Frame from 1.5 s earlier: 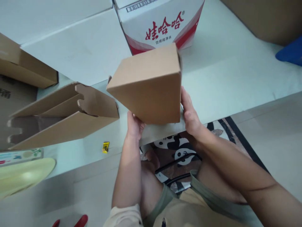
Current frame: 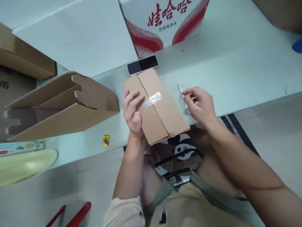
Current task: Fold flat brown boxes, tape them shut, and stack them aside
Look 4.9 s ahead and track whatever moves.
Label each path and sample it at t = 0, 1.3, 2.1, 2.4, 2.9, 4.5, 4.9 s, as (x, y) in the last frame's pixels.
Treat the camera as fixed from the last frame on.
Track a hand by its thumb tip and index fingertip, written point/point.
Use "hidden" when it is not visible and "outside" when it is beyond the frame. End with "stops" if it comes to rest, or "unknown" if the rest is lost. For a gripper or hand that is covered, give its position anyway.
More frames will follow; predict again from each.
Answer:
brown cardboard box: (156, 106) (153, 105) (152, 106) (153, 105) (160, 105) (155, 88) (157, 88)
white utility knife: (184, 98) (201, 117) (199, 118) (198, 117) hidden hidden hidden
left hand: (137, 113)/(143, 98) (153, 114)/(154, 98) (153, 111)/(154, 98) (153, 112)/(153, 98) (147, 118)/(150, 99) (119, 104)/(126, 98) (124, 103)/(125, 100)
right hand: (183, 98)/(179, 96) (171, 114)/(164, 106) (171, 114)/(161, 109) (170, 115)/(162, 110) unknown

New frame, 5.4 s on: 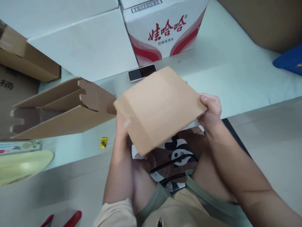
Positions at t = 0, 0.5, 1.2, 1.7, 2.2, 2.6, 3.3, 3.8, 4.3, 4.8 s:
brown cardboard box: (159, 108) (152, 109) (169, 103) (201, 85) outside (209, 16) stops
brown cardboard box: (64, 110) (64, 110) (64, 110) (64, 110) (64, 110) (64, 110) (66, 114) (100, 121) (146, 108) (155, 95)
right hand: (199, 95)/(193, 102) (214, 86)/(201, 87) (190, 97)/(188, 98) (240, 97)/(242, 95) (244, 22)/(243, 23) (211, 46)/(212, 37) (96, 118)/(84, 101) (119, 119)/(125, 116) (169, 117)/(171, 107) (190, 102)/(185, 97)

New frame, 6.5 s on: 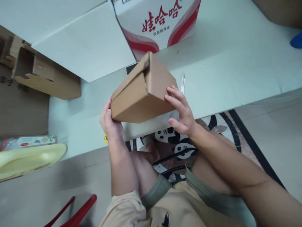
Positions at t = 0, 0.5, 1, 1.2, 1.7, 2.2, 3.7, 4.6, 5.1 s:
brown cardboard box: (144, 90) (154, 85) (140, 90) (142, 96) (148, 98) (151, 98) (145, 101) (148, 98) (148, 98)
white utility knife: (183, 84) (183, 84) (183, 84) (183, 84) (183, 84) (183, 84) (181, 84) (182, 123) (175, 121)
left hand: (110, 109)/(111, 99) (125, 112)/(132, 104) (119, 107)/(130, 101) (117, 103)/(130, 101) (125, 101)/(139, 100) unknown
right hand: (169, 119)/(166, 94) (177, 111)/(184, 81) (165, 123)/(163, 93) (164, 126)/(158, 101) (169, 121)/(162, 98) (169, 116)/(164, 98) (180, 96)/(180, 90) (180, 127)/(169, 127) (173, 125)/(161, 125)

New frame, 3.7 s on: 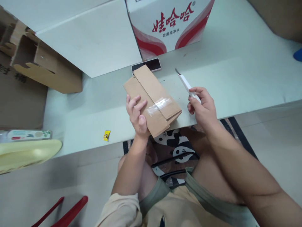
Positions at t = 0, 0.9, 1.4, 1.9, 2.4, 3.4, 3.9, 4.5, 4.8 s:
brown cardboard box: (152, 101) (154, 98) (152, 98) (153, 98) (144, 102) (153, 92) (155, 111) (141, 99) (146, 101)
white utility knife: (188, 86) (190, 125) (183, 122) (215, 101) (184, 96) (184, 92) stops
left hand: (141, 116)/(148, 102) (148, 114)/(153, 100) (149, 115)/(153, 101) (144, 115)/(149, 102) (130, 114)/(132, 104) (132, 109)/(127, 100) (122, 107)/(125, 112) (111, 104)/(116, 104) (113, 103)/(115, 102)
right hand: (188, 98)/(188, 92) (191, 128)/(180, 127) (183, 127)/(172, 125) (204, 115)/(204, 101) (179, 106)/(182, 94) (182, 100)/(182, 107) (196, 102)/(196, 111) (185, 100)/(183, 98) (173, 110)/(175, 110)

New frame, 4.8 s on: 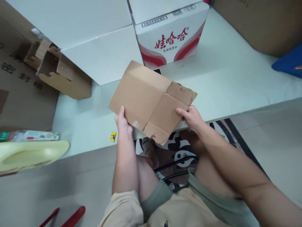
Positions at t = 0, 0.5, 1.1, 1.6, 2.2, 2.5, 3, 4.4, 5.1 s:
brown cardboard box: (151, 102) (237, 46) (199, 22) (199, 22) (199, 22) (199, 22) (199, 22) (199, 22) hidden
brown cardboard box: (64, 76) (64, 76) (64, 76) (64, 76) (68, 78) (70, 80) (138, 110) (152, 106) (163, 106)
left hand: (122, 105)/(122, 105) (120, 106)/(124, 109) (122, 101)/(126, 105) (109, 110)/(113, 112) (99, 115)/(99, 117) (98, 116)/(99, 118) (73, 117)/(84, 110) (131, 109)/(130, 108) (158, 116)/(153, 110)
right hand: (174, 110)/(175, 112) (250, 78)/(262, 81) (204, 51)/(206, 47) (157, 79)/(155, 76) (54, 86)/(53, 75) (65, 88)/(63, 84) (157, 92)/(150, 92) (183, 103)/(179, 86) (187, 105)/(180, 100)

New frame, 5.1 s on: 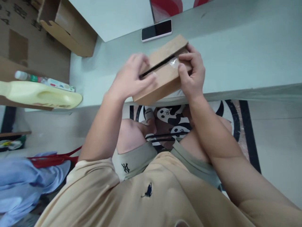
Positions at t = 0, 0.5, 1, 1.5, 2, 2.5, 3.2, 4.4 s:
brown cardboard box: (160, 71) (158, 74) (170, 65) (172, 54) (149, 69) (149, 76) (137, 56) (136, 36)
left hand: (147, 75)/(142, 67) (159, 82)/(157, 61) (160, 84)/(157, 67) (164, 90)/(157, 65) (165, 88)/(165, 61) (162, 83)/(164, 62) (163, 86)/(162, 61) (145, 71)/(157, 64)
right hand: (179, 64)/(175, 59) (180, 64)/(175, 59) (177, 64)/(171, 60) (177, 67)/(170, 61) (184, 67)/(179, 60) (189, 69)/(193, 64) unknown

